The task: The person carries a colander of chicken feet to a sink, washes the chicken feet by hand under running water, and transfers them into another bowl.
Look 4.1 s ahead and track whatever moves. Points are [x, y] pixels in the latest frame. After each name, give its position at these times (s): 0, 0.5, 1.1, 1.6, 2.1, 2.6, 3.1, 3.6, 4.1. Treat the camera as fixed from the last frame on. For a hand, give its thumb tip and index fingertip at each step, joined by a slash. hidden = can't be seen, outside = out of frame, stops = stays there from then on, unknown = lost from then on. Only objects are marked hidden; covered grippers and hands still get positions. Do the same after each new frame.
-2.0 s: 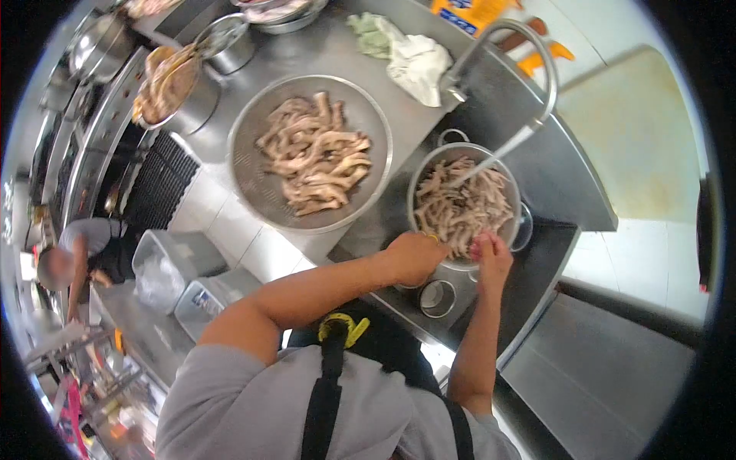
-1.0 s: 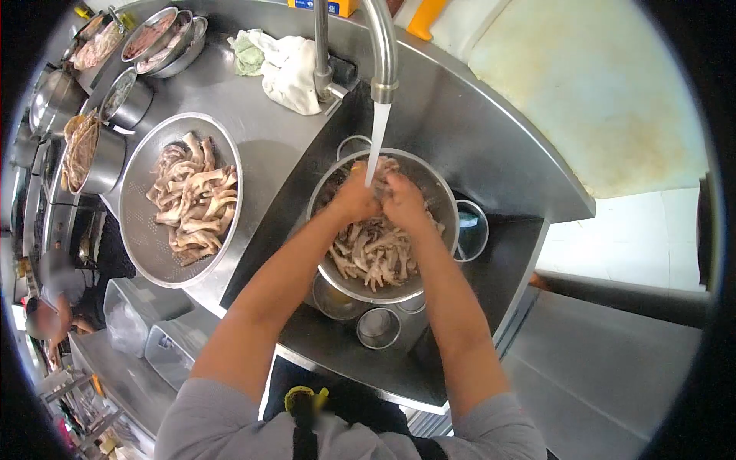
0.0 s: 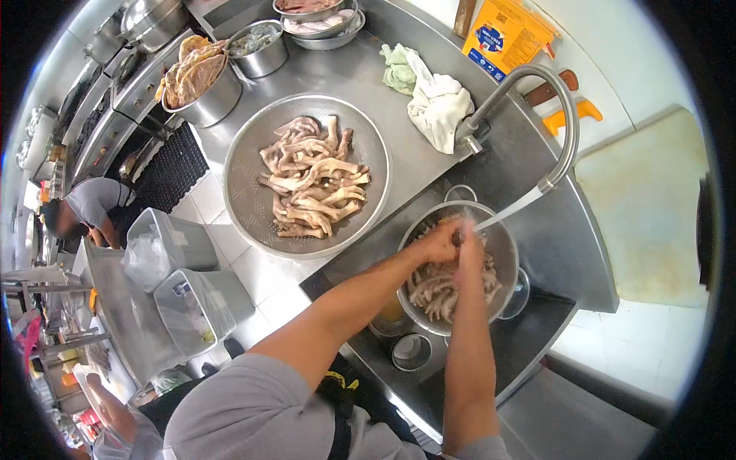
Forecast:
single chicken foot: [459, 235] [445, 234] [412, 231] [339, 381] [267, 434] [250, 428] [317, 424] [448, 331] hidden
left hand: [466, 255]/[471, 231] [363, 199]/[363, 188] [394, 259]/[385, 248] [321, 411]/[322, 405] [257, 445]/[259, 441] [253, 434]/[246, 427] [282, 432]/[284, 423] [376, 337]/[391, 321] [414, 268]/[433, 243]
right hand: [466, 226]/[459, 228] [461, 247]/[463, 244] [394, 258]/[413, 223] [340, 379]/[346, 341] [274, 438]/[265, 410] [261, 443]/[248, 418] [329, 447]/[320, 411] [438, 356]/[437, 322] [453, 295]/[464, 283]

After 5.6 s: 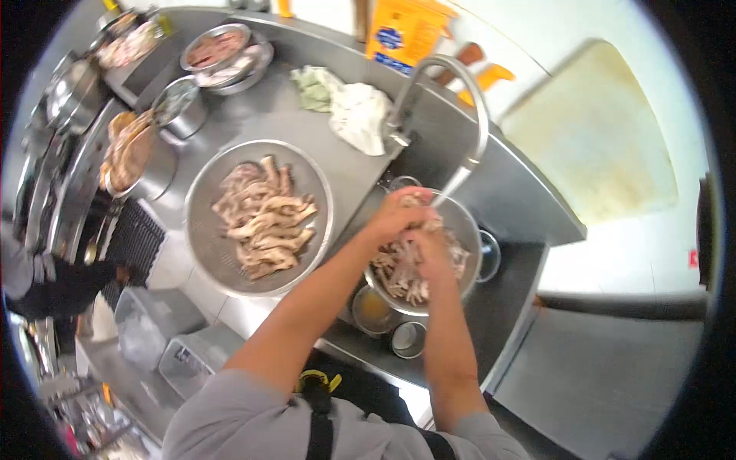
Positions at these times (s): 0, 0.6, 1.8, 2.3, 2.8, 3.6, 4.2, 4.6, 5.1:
handful of chicken feet: [423, 221] [440, 204] [429, 201] [441, 180] [451, 201] [436, 229] [421, 276] [397, 264] [276, 215]
left hand: [429, 213]/[428, 198] [430, 203]/[424, 194] [425, 186]/[430, 188] [452, 180]/[442, 172] [448, 179]/[446, 161] [437, 201]/[438, 185] [426, 248]/[431, 243] [378, 238]/[392, 219] [240, 208]/[238, 187]
right hand: [409, 231]/[410, 217] [450, 186]/[447, 184] [434, 196]/[431, 195] [459, 182]/[441, 172] [462, 180]/[449, 166] [461, 200]/[448, 191] [429, 255]/[433, 241] [453, 259]/[427, 220] [309, 237]/[315, 213]

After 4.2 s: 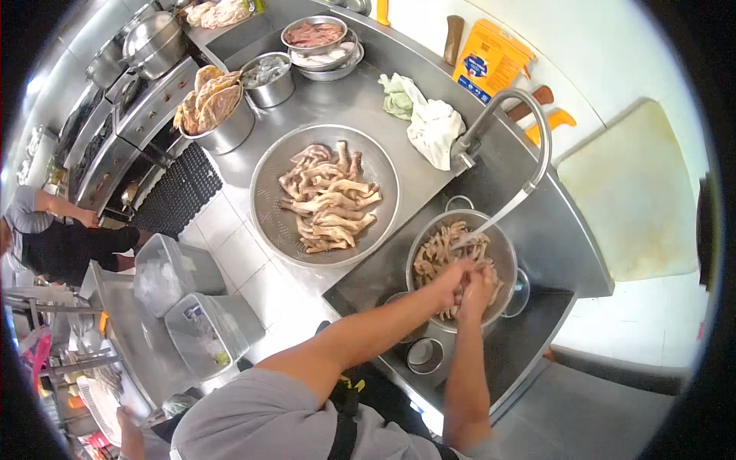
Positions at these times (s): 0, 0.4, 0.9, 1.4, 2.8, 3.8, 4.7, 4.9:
handful of chicken feet: [467, 285] [461, 254] [357, 187] hidden hidden hidden hidden hidden
handful of chicken feet: hidden hidden hidden hidden [496, 220] [510, 214] [496, 209] [502, 206]
left hand: [478, 259]/[482, 256] [450, 225]/[463, 214] [323, 172]/[324, 154] [446, 286]/[471, 251] [497, 223]/[494, 212] [509, 216]/[512, 205] [497, 192]/[500, 189] [500, 195]/[501, 195]
right hand: [478, 267]/[483, 256] [510, 261]/[493, 222] [383, 215]/[391, 196] [449, 301]/[471, 284] [512, 212]/[501, 203] [518, 210]/[517, 207] [503, 193]/[504, 190] [514, 196]/[511, 194]

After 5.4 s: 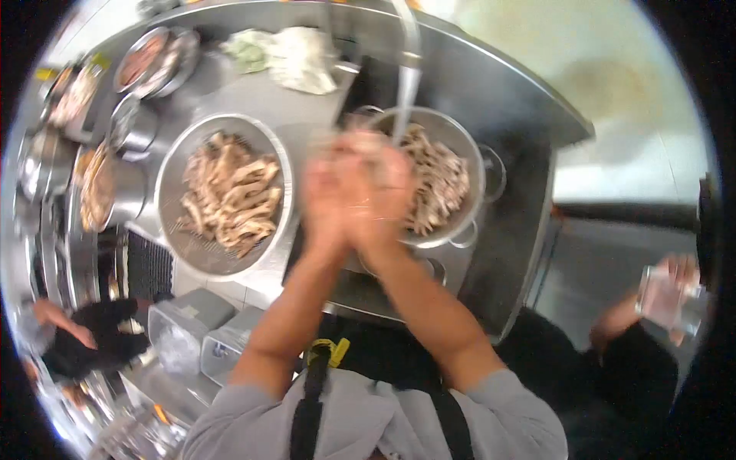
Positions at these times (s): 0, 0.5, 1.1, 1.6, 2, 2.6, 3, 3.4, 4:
handful of chicken feet: hidden hidden [430, 184] [423, 181] [410, 159] [398, 117] [429, 125] [428, 109] [436, 120]
left hand: [345, 174]/[338, 160] [296, 178]/[275, 145] [425, 209]/[414, 159] [423, 200]/[422, 155] [405, 128]/[414, 130] [395, 106]/[404, 108] [418, 118]/[427, 109] [445, 128]/[435, 97] [451, 150]/[445, 114]
right hand: [345, 160]/[356, 139] [442, 177]/[449, 168] [441, 173]/[449, 174] [431, 174]/[432, 160] [408, 142]/[403, 137] [411, 102]/[397, 110] [447, 95]/[418, 92] [450, 102]/[430, 99] [466, 137]/[462, 126]

